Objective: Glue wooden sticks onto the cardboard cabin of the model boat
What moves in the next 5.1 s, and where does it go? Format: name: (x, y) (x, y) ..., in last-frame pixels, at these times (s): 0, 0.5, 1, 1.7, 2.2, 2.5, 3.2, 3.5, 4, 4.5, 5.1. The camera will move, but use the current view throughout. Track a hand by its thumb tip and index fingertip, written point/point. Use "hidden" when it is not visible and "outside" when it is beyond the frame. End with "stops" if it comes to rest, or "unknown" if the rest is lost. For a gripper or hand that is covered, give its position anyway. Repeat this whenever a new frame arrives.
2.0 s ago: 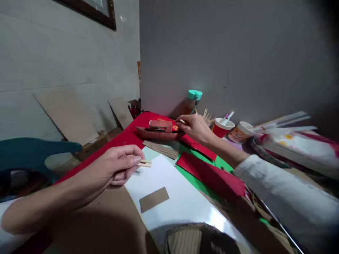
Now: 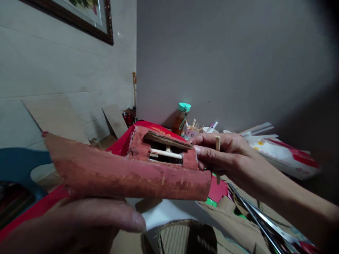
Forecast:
red painted model boat: (138, 171) (139, 169) (155, 142) (159, 146) stops
pair of short wooden sticks: hidden hidden (134, 197) (136, 184) hidden hidden hidden hidden hidden hidden hidden
single short wooden stick: (218, 157) (213, 144) (190, 129) (186, 124) hidden hidden hidden hidden hidden hidden hidden
right hand: (185, 150)/(189, 158) (182, 149)/(188, 160) (179, 132)/(177, 136) (188, 142)/(185, 137) unknown

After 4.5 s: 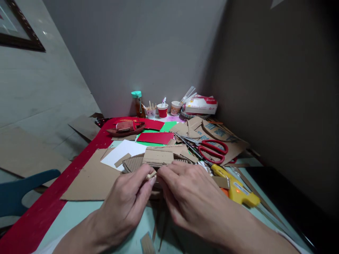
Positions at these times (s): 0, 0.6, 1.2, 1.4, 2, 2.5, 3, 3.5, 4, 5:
pair of short wooden sticks: (150, 176) (145, 180) (137, 175) (133, 173) hidden hidden hidden hidden outside hidden
single short wooden stick: (154, 173) (150, 178) (145, 174) (147, 178) (145, 179) (139, 176) (132, 174) (143, 161) outside hidden
left hand: (153, 177)/(154, 188) (147, 180)/(142, 195) (141, 177)/(128, 193) (143, 173)/(137, 197) (146, 186)/(143, 198) (139, 182)/(135, 195) (128, 181)/(123, 198) (144, 168)/(138, 175) outside unknown
right hand: (168, 190)/(166, 194) (166, 184)/(162, 192) (157, 178)/(156, 187) (164, 183)/(162, 191) (163, 192)/(157, 186) (153, 185)/(152, 179) (141, 182)/(144, 181) (146, 175)/(150, 171) outside unknown

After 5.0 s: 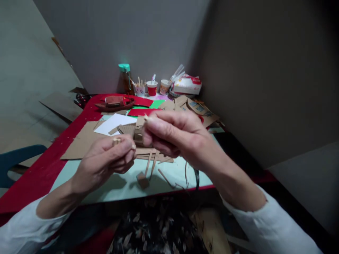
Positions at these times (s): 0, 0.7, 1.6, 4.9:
single short wooden stick: (146, 118) (142, 145) (142, 149) hidden
right hand: (146, 134)/(148, 166) (147, 145)/(144, 160) (159, 161)/(139, 160) unknown

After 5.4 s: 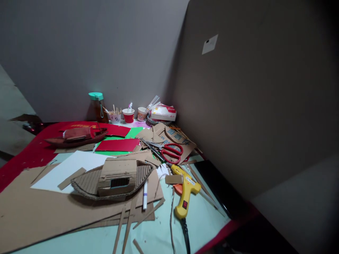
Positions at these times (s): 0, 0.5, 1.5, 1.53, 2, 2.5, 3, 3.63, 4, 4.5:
unpainted cardboard model boat with cabin: (115, 179) (115, 179) (115, 179) (115, 179) (115, 179) (119, 176) (115, 174) (113, 171) (113, 171) (111, 168)
pair of short wooden sticks: hidden (73, 228) (88, 239) (88, 241) (62, 194) (83, 184) (80, 178) (81, 179) (79, 181) (76, 183)
single short wooden stick: hidden (178, 135) hidden hidden hidden hidden hidden (118, 175) (119, 176) (118, 171)

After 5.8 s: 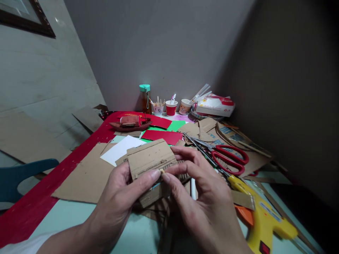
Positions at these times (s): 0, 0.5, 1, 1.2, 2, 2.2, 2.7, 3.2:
single short wooden stick: (162, 171) (162, 173) (163, 172) (162, 174) (162, 175) (163, 175) (162, 176) (169, 171)
left hand: (161, 169)/(160, 153) (165, 168)/(163, 154) (164, 168)/(165, 156) (156, 162)/(163, 158) (153, 159)/(156, 163) (153, 163)/(157, 159) (160, 166)/(163, 163) (158, 163)/(157, 163)
right hand: (169, 171)/(166, 177) (169, 173)/(165, 180) (169, 172)/(166, 179) (168, 174)/(165, 181) (166, 177)/(166, 184) (167, 176)/(167, 185) (168, 174)/(166, 186) (172, 173)/(172, 179)

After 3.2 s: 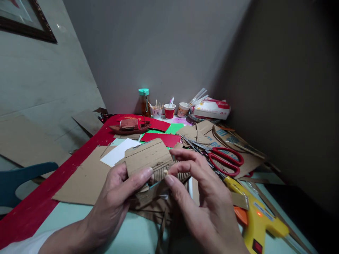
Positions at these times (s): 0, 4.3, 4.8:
unpainted cardboard model boat with cabin: (151, 168) (157, 153) (150, 157)
left hand: (155, 165)/(155, 165) (159, 163)/(162, 165) (155, 150)/(152, 160)
right hand: (169, 175)/(168, 180) (142, 124)/(143, 120) (168, 105)/(166, 115)

